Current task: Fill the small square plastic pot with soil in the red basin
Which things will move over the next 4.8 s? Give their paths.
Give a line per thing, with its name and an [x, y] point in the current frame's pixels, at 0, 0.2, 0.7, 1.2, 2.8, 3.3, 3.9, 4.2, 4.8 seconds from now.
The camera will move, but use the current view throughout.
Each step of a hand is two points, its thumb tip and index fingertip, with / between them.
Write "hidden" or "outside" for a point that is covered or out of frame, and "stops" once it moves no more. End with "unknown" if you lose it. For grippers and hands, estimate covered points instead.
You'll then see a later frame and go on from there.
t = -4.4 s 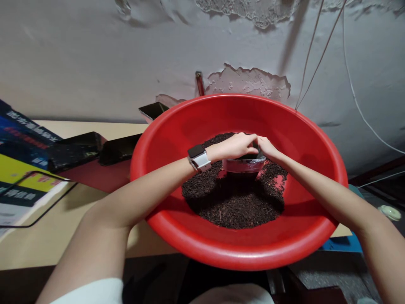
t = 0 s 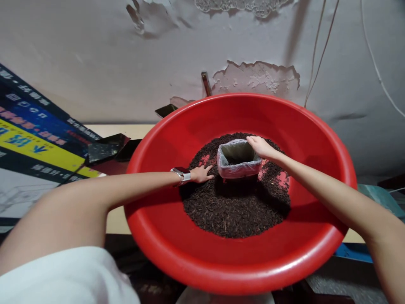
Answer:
left hand: [215, 176]/[212, 166] [215, 176]/[214, 167] [198, 211]/[203, 211] [184, 214]/[187, 220] [245, 208]/[248, 196] [247, 146]/[249, 138] [227, 144]/[232, 139] [227, 144]/[233, 138] [224, 143]/[234, 141]
right hand: [246, 137]/[249, 145] [247, 137]/[249, 146] [250, 138]/[248, 146] [249, 137]/[248, 146] [248, 132]/[244, 138] [248, 134]/[244, 139] [213, 225]/[215, 196] [217, 209]/[223, 200] [224, 143]/[229, 138]

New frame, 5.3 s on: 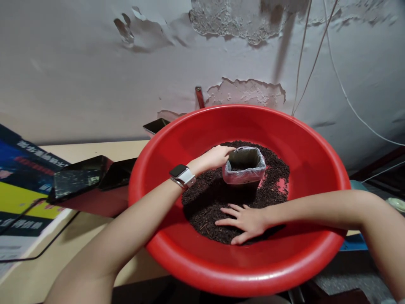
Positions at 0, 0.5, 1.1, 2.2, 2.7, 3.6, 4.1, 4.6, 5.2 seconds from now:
right hand: [230, 249]/[214, 224] [228, 228]/[227, 217] [230, 158]/[229, 151] [228, 246]/[212, 228] [229, 229]/[231, 218] [226, 244]/[211, 230] [231, 243]/[222, 218] [223, 226]/[223, 210] [225, 208]/[219, 199]

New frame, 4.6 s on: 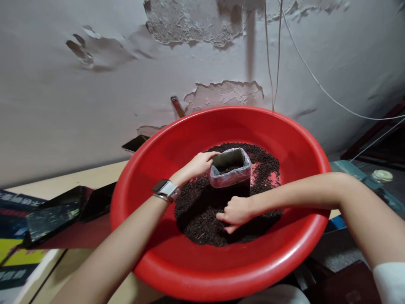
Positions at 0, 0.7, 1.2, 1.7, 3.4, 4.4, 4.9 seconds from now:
right hand: [220, 232]/[218, 215] [218, 214]/[211, 206] [235, 245]/[219, 227] unknown

